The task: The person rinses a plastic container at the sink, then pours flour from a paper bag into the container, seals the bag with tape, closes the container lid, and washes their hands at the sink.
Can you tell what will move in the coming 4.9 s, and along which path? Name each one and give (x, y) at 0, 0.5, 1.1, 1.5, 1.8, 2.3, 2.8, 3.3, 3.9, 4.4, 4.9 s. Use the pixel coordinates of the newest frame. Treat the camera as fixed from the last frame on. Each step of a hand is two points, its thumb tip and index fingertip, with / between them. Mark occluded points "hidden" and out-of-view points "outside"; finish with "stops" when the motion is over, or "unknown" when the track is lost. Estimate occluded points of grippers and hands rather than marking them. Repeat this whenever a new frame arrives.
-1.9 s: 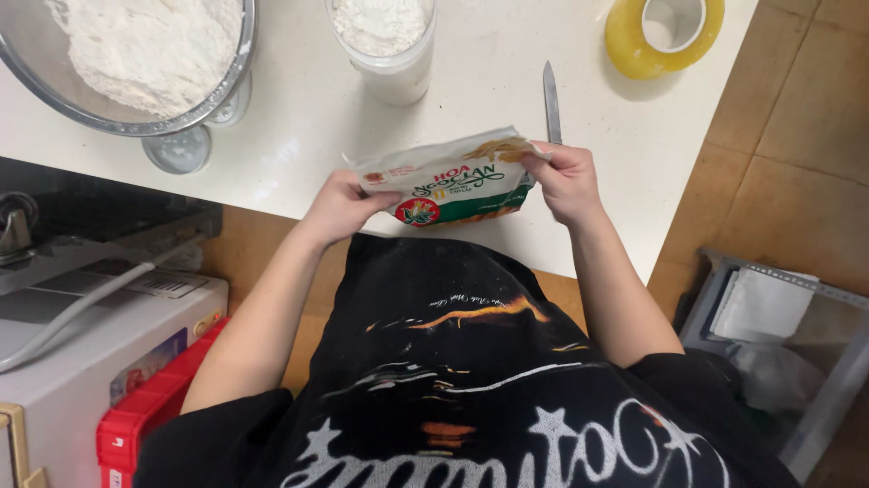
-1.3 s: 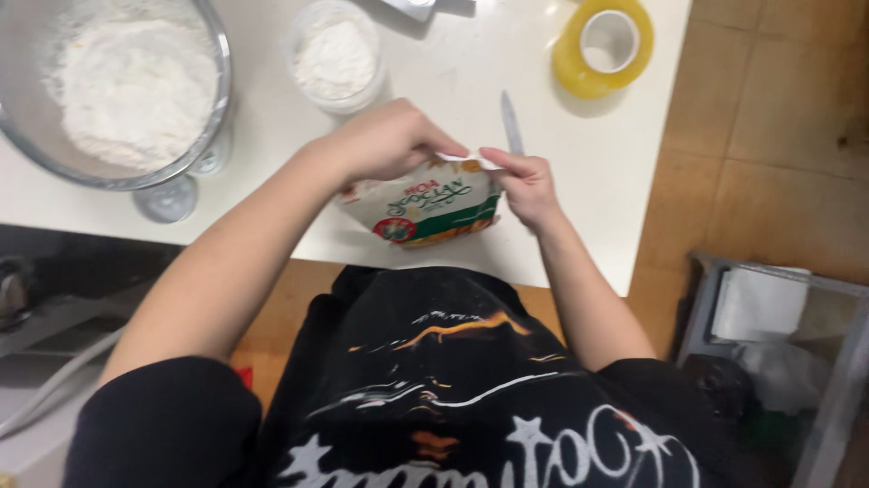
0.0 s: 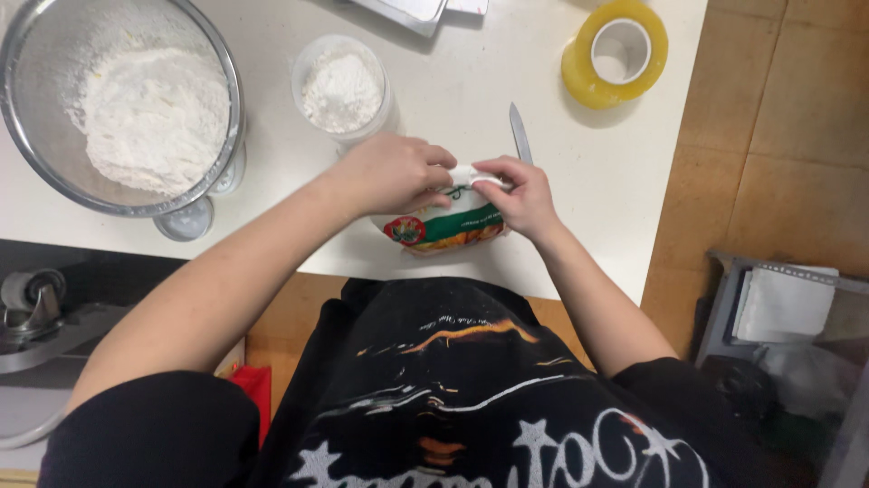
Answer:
left hand: (440, 203)/(444, 180) (409, 190)/(445, 185) (432, 181)/(427, 179) (422, 190)/(422, 179) (419, 182)/(430, 173) (435, 181)/(455, 147) (422, 182)/(440, 167) (422, 195)/(451, 180) (396, 192)/(413, 177) (426, 177)/(424, 168) (417, 180)/(421, 174)
right hand: (477, 184)/(474, 169) (482, 197)/(472, 190) (483, 187)/(474, 176) (480, 189)/(473, 178) (483, 186)/(476, 175) (488, 186)/(481, 173) (488, 194)/(478, 178) (484, 202)/(474, 203) (483, 197)/(469, 183) (484, 194)/(469, 171) (473, 199)/(461, 175)

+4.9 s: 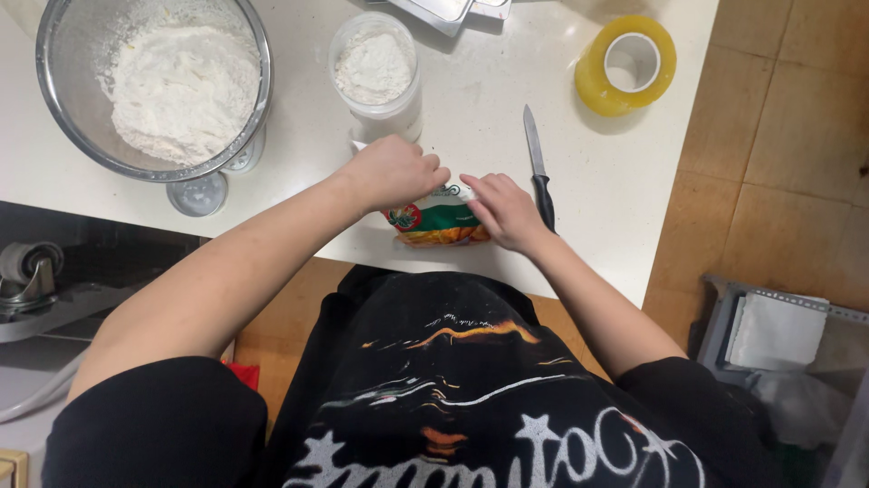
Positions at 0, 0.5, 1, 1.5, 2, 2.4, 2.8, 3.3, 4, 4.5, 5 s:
printed flour bag: (439, 216) (436, 220) (440, 228) (440, 230) (454, 219) (445, 224) (442, 234) (458, 204) (446, 207) (444, 195) (444, 204)
left hand: (420, 183)/(425, 177) (422, 194)/(421, 181) (419, 209)/(422, 193) (414, 244)/(434, 202) (453, 248)/(446, 187) (400, 226)/(418, 191) (403, 233)/(407, 215) (435, 249)/(436, 205) (426, 232)/(428, 212) (419, 202)/(423, 198) (409, 205)/(419, 203)
right hand: (474, 205)/(463, 181) (474, 209)/(457, 191) (469, 213)/(463, 200) (467, 244)/(458, 206) (471, 236)/(469, 194) (463, 242)/(476, 182) (478, 224)/(470, 216) (473, 244)/(474, 223) (459, 240)/(461, 222) (497, 198)/(479, 194) (489, 219)/(479, 214)

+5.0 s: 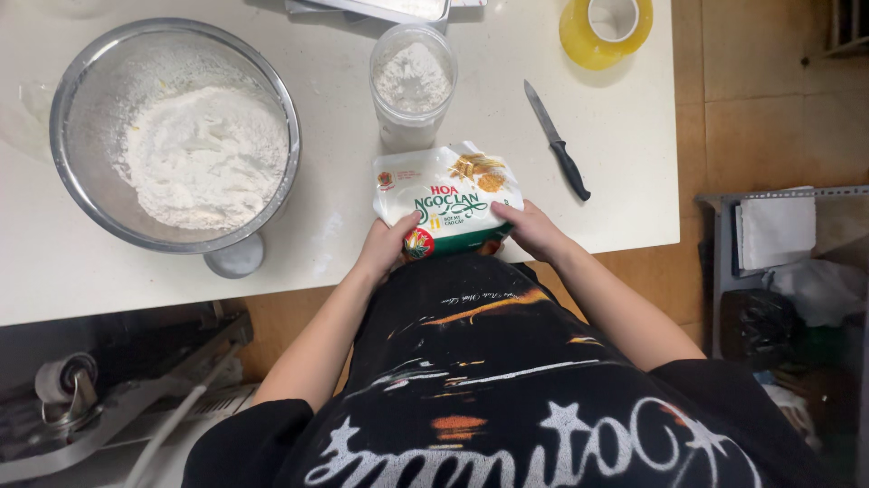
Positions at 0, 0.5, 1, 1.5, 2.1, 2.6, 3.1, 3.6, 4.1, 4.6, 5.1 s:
printed flour bag: (447, 202) (451, 218) (449, 213) (455, 204) (456, 204) (446, 216) (469, 235) (444, 236) (443, 241) (430, 246) (357, 296)
left hand: (414, 213)/(421, 208) (416, 223)/(410, 214) (419, 232)/(423, 232) (417, 223)/(416, 210) (418, 205)/(420, 198) (402, 208)/(387, 184) (476, 223)/(454, 232) (466, 215)/(449, 217) (450, 242)/(439, 232) (452, 232)/(445, 221) (338, 275)/(349, 261)
right hand: (495, 203)/(481, 202) (492, 212)/(483, 215) (496, 221)/(484, 225) (502, 204)/(494, 192) (500, 194)/(490, 195) (497, 190)/(486, 195) (484, 221)/(473, 224) (492, 217)/(479, 198) (486, 229)/(467, 198) (467, 205)/(448, 186) (416, 190)/(399, 182)

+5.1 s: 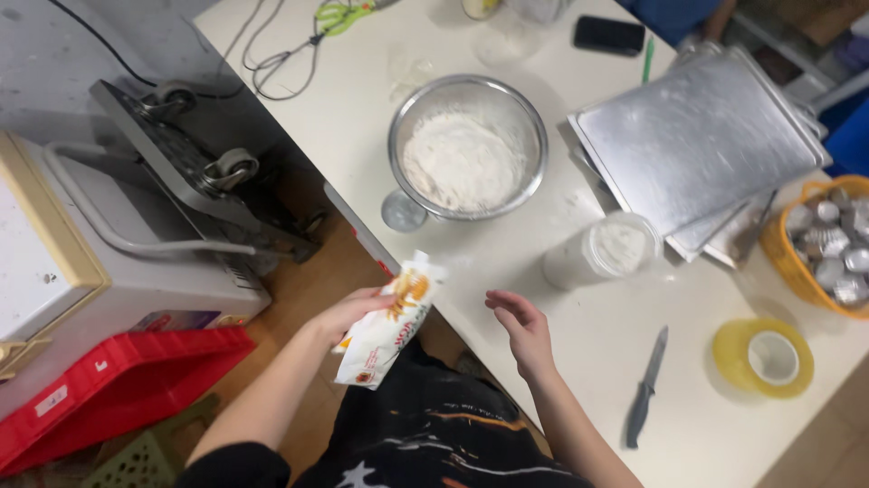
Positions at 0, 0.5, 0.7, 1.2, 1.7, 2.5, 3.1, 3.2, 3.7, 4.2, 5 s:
printed flour bag: (387, 323) (340, 219) (319, 196) (299, 195) (312, 157) (310, 156) (457, 309) (499, 335) (578, 357) (578, 360) (548, 414)
yellow tape roll: (762, 358) (762, 358) (762, 358) (762, 358) (762, 358) (762, 358) (762, 358) (762, 358) (762, 358) (771, 365) (673, 480)
black-handled knife: (646, 386) (646, 386) (646, 386) (646, 386) (646, 386) (646, 386) (646, 386) (646, 386) (675, 403) (698, 414) (698, 414)
left hand: (396, 298)/(409, 299) (337, 204)/(358, 208) (326, 190)/(345, 192) (307, 194)/(324, 199) (324, 160)/(341, 170) (322, 150)/(347, 158) (450, 318)/(472, 309) (498, 348)/(507, 336) (548, 365)/(559, 338) (548, 374)/(558, 344) (513, 421)/(534, 401)
right hand: (498, 312)/(494, 296) (455, 153)/(453, 145) (428, 98)/(437, 94) (418, 114)/(444, 111) (413, 108)/(429, 110) (366, 148)/(377, 141) (584, 447)/(568, 435) (607, 447)/(596, 440) (632, 426)/(649, 424) (690, 376)/(712, 378) (634, 473)/(620, 446)

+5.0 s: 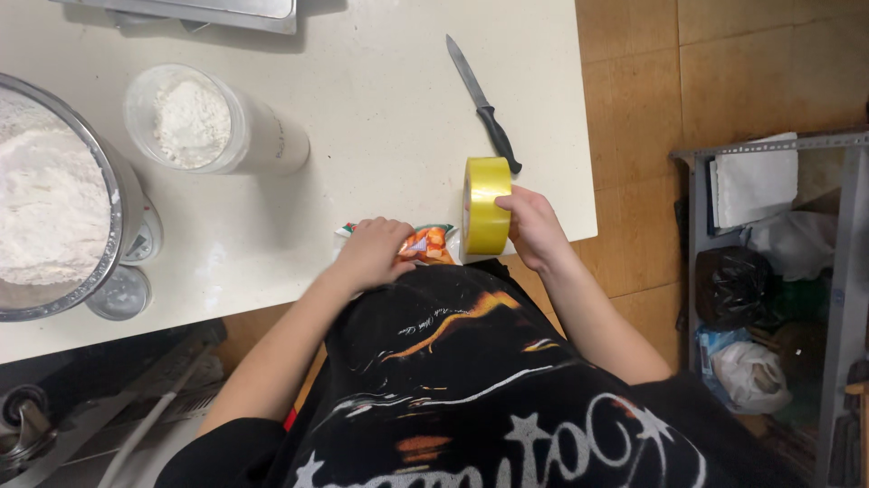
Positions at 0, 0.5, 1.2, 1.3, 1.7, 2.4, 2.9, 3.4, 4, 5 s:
printed flour bag: (410, 245) (328, 235) stops
yellow tape roll: (486, 206) (452, 203) (439, 218) (434, 220) (443, 230) (435, 232) (439, 227) (438, 228) (451, 236) (483, 209)
left hand: (412, 268)/(409, 236) (469, 245)/(455, 171) (445, 210)/(438, 155) (449, 218)/(439, 158) (462, 236)/(450, 189) (439, 238)/(434, 204) (440, 236)/(418, 244) (438, 228)/(408, 247) (426, 232)/(405, 259) (460, 212)/(447, 228)
right hand: (501, 199)/(481, 190) (476, 197)/(453, 188) (466, 218)/(441, 216) (465, 221)/(442, 217) (510, 219)/(439, 233) (470, 219)/(433, 240) (440, 241)/(439, 234) (441, 254)/(448, 235) (483, 266)/(467, 236) (472, 249)/(490, 224)

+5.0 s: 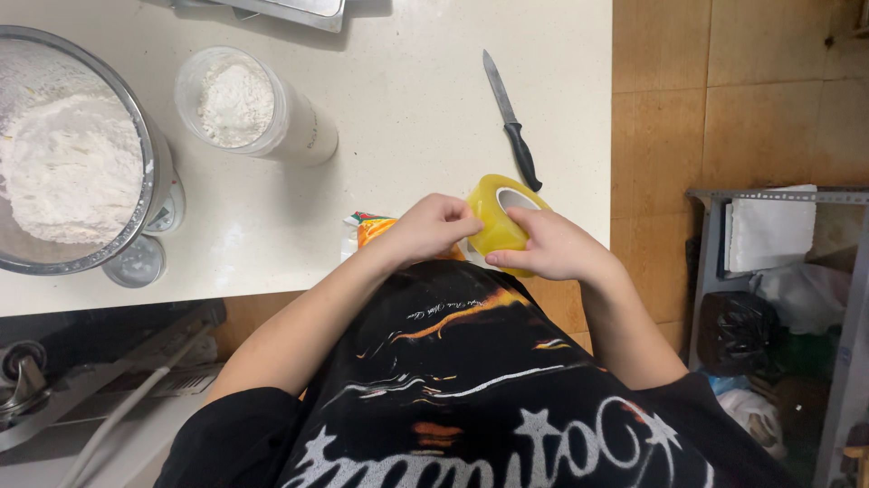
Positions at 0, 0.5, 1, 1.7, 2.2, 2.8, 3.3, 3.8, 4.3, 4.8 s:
printed flour bag: (373, 233) (373, 233) (373, 233) (417, 239) (420, 233) (426, 234) (420, 230) (415, 230) (441, 212) (441, 212)
yellow tape roll: (509, 224) (532, 266) (468, 195) (541, 236) (536, 243) (496, 259) (488, 260) (488, 265) (484, 259) (471, 240)
left hand: (480, 225)/(465, 238) (482, 276)/(438, 296) (528, 202)/(531, 244) (420, 263)/(427, 250) (426, 243)/(427, 236) (442, 209)/(435, 209) (440, 222)/(432, 207) (429, 195)/(431, 178) (441, 242)/(432, 176) (451, 241)/(443, 177)
right hand: (488, 262)/(508, 240) (599, 280)/(538, 265) (531, 196)/(523, 180) (563, 212)/(552, 218) (561, 217)/(552, 220) (462, 214)/(473, 217) (443, 203)/(471, 217) (437, 205)/(465, 217) (441, 239)/(462, 208) (462, 234)/(489, 221)

